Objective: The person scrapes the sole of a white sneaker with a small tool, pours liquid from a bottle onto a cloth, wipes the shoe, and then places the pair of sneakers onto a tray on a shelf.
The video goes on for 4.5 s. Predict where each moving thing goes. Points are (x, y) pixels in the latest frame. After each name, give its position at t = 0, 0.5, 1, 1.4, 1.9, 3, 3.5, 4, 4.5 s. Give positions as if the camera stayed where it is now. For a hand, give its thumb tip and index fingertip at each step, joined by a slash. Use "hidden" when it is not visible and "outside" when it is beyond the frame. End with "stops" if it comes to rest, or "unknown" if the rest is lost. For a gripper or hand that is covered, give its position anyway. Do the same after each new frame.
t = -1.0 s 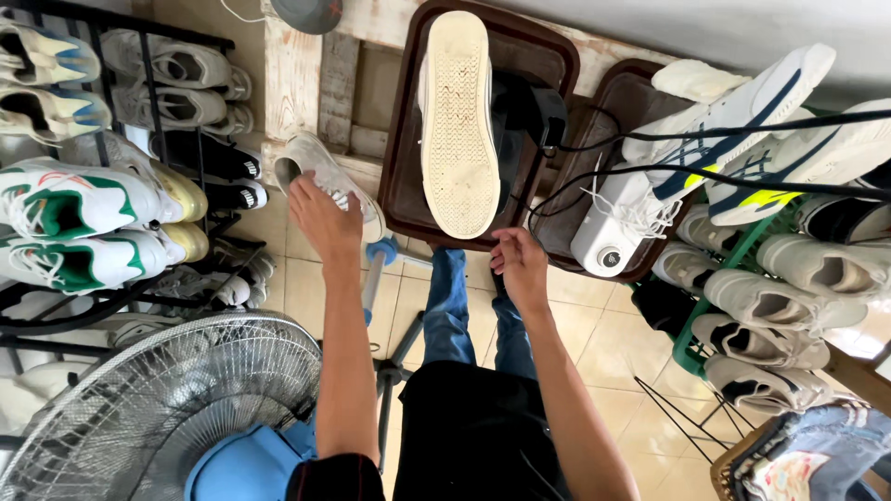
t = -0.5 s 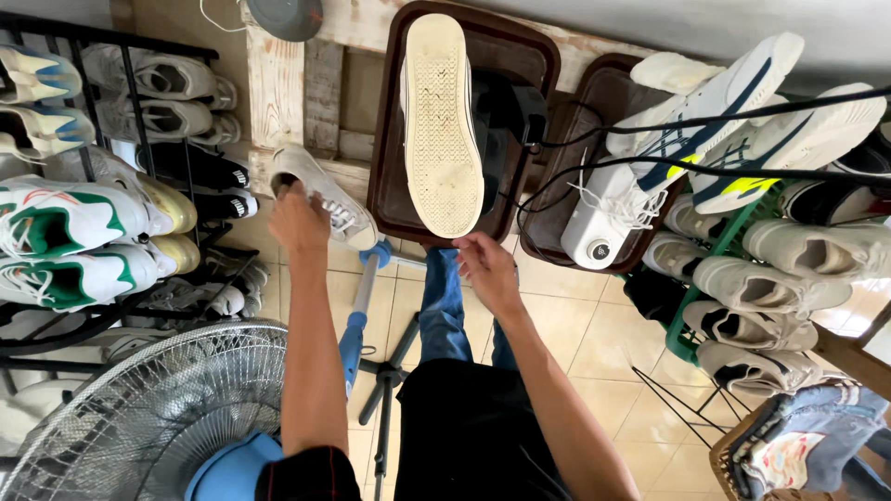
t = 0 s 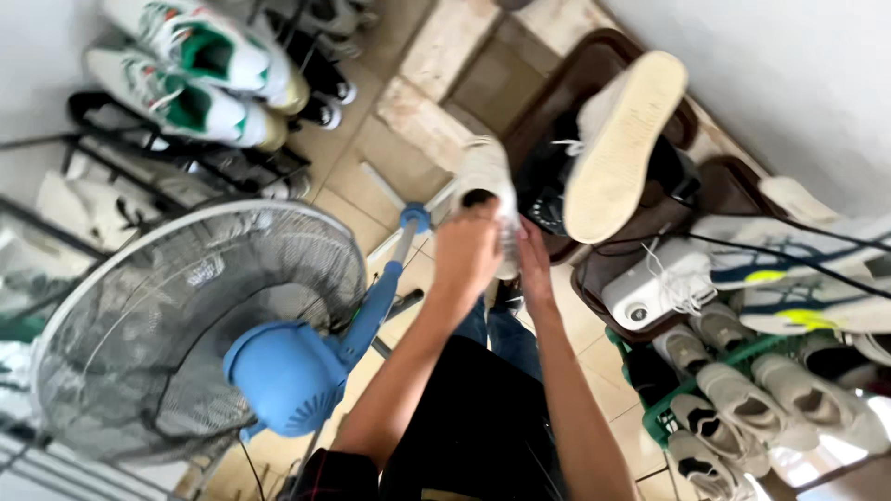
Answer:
white high-top canvas sneaker: (487, 202) (527, 272) (689, 369) (740, 269) (700, 256) (701, 252) (708, 244) (693, 233) (709, 233)
left hand: (495, 238)/(497, 217) (554, 280)/(531, 264) (647, 380)/(657, 340) (706, 280)/(700, 248) (657, 214)/(655, 220) (656, 203)/(660, 217) (663, 205)/(669, 193) (655, 199)/(670, 202) (710, 196)/(708, 221)
right hand: (523, 233)/(519, 219) (551, 293)/(524, 285) (701, 448)/(712, 380) (699, 333)/(766, 294) (644, 302)/(712, 283) (624, 292)/(717, 280) (639, 292)/(736, 271) (618, 280)/(700, 245) (616, 282)/(706, 238)

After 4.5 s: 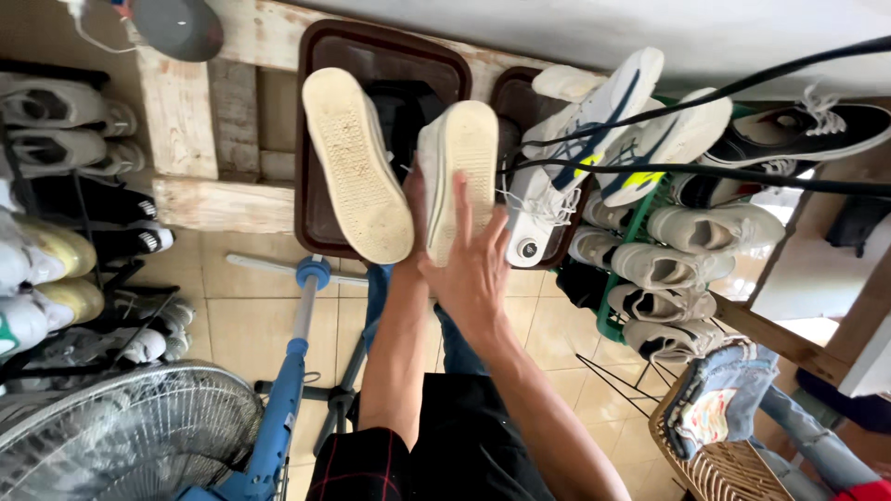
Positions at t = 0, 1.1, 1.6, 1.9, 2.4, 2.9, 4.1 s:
white high-top canvas sneaker: (459, 178) (450, 155) (454, 152) (455, 155) stops
left hand: (432, 146)/(448, 169) (383, 205)/(378, 183) (385, 125)/(372, 64) (392, 125)/(372, 64) (403, 177)/(358, 118) (393, 252)/(362, 210) outside
right hand: (425, 267)/(465, 182) (410, 212)/(448, 136) (417, 218)/(456, 144) (417, 229)/(459, 151) (449, 249)/(469, 174) (452, 285)/(455, 241) outside

